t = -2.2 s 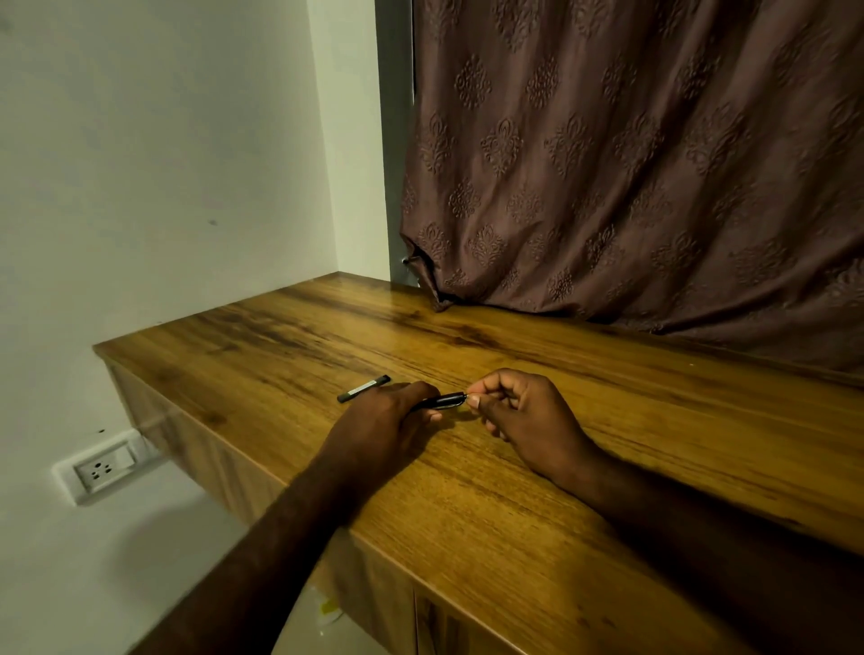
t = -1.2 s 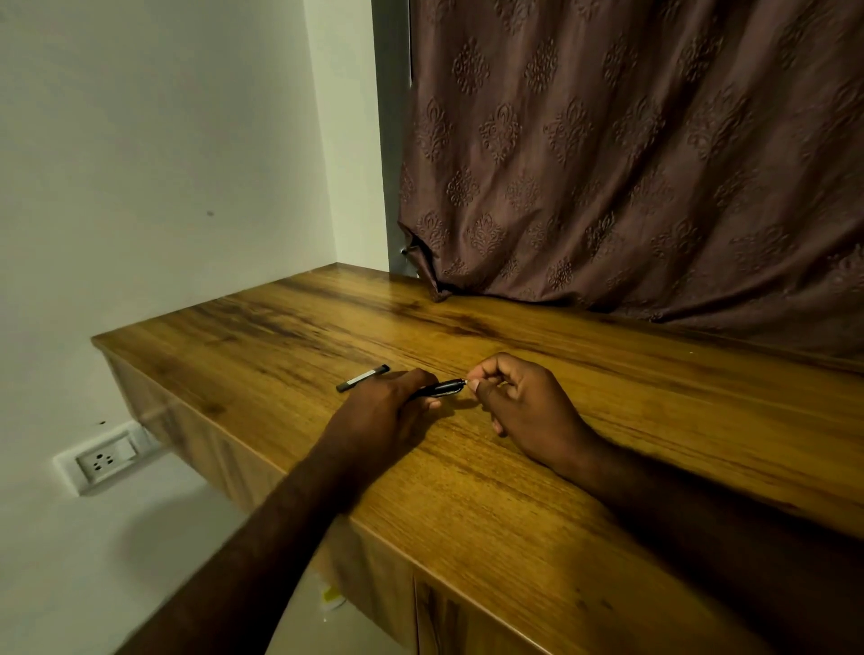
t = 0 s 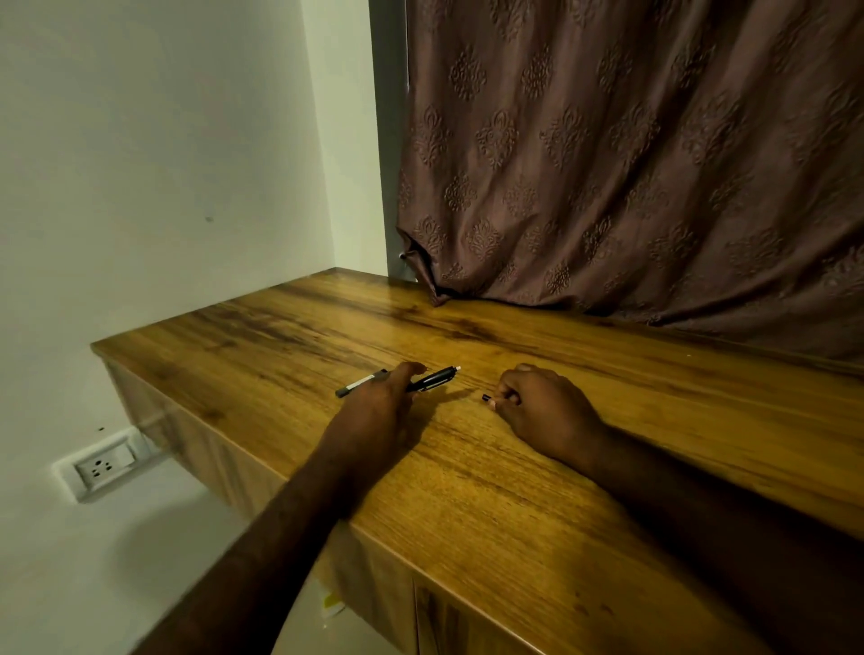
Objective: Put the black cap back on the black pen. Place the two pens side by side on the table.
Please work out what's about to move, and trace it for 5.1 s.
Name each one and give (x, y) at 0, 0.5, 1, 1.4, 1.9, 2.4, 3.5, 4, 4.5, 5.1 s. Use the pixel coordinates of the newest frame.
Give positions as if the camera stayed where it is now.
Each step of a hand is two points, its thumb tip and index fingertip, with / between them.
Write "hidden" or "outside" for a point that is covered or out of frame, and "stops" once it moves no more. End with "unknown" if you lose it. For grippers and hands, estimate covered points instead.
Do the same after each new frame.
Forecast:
black pen: (423, 384) (428, 392) (432, 399) (431, 400) (435, 402) (437, 389) (430, 375) (406, 355) (449, 355) (482, 364)
small black pen cap: (487, 398) (482, 399) (479, 398) (480, 400) (475, 399) (472, 380) (471, 359) (445, 327) (489, 331) (527, 340)
left hand: (438, 394)/(430, 370) (436, 400)/(432, 388) (435, 402)/(436, 394) (439, 401)/(440, 395) (441, 403)/(442, 396) (442, 398)/(444, 386) (424, 382)/(423, 383) (390, 374)/(394, 369) (421, 382)/(413, 387) (434, 393)/(437, 384)
right hand: (488, 397)/(495, 400) (481, 409)/(491, 407) (482, 403)/(488, 402) (481, 407)/(488, 403) (477, 402)/(478, 403) (475, 377)/(470, 383) (459, 367)/(458, 374) (416, 336)/(414, 336) (494, 320)/(474, 326) (530, 332)/(507, 338)

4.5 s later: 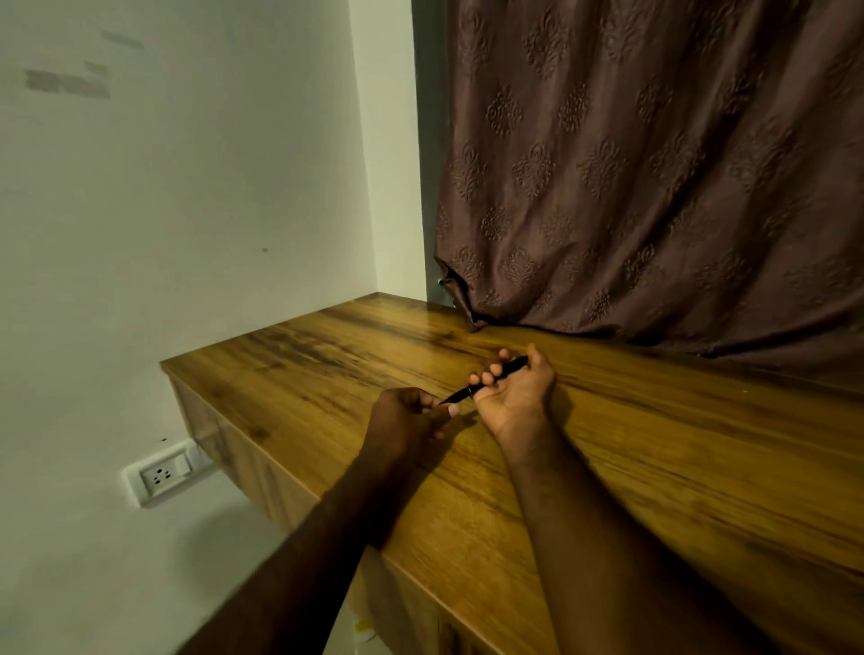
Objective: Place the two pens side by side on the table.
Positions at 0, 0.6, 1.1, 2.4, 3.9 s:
black pen: (481, 384) (515, 394) stops
small black pen cap: (522, 361) (562, 371) stops
left hand: (453, 410)/(445, 415) (465, 421)/(468, 413) (462, 423)/(468, 420) (455, 426)/(470, 418) (451, 429)/(463, 403)
right hand: (527, 349)/(506, 355) (565, 362)/(540, 369) (557, 361)/(535, 367) (560, 357)/(535, 366) (563, 364)/(540, 368)

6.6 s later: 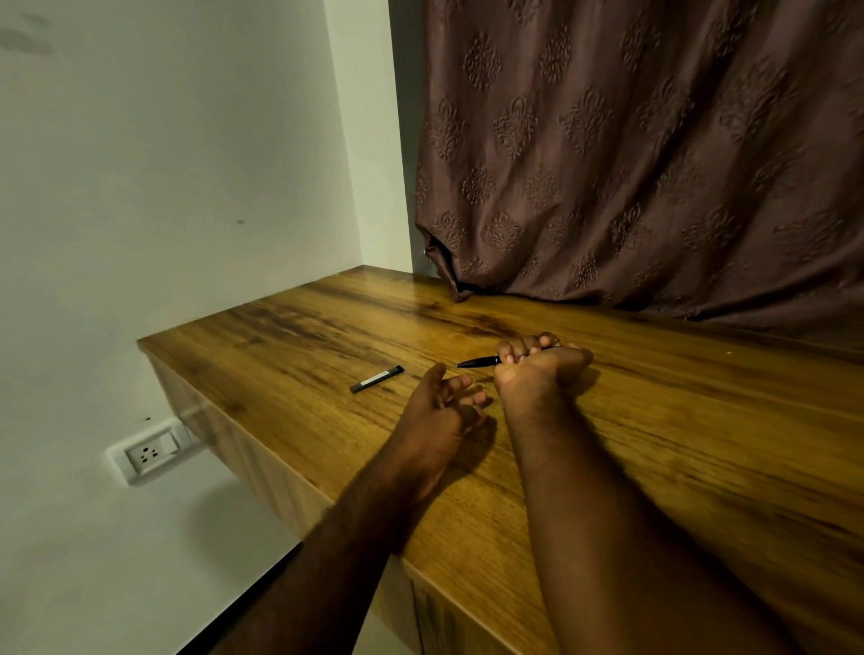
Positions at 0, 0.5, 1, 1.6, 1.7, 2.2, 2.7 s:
black pen: hidden hidden (501, 357) (398, 369) (394, 381) stops
left hand: (476, 417)/(442, 362) (482, 413)/(451, 364) (459, 396)/(439, 369) (357, 389)/(353, 393) (355, 396)/(347, 398) (364, 398)/(349, 407) (370, 404)/(356, 402)

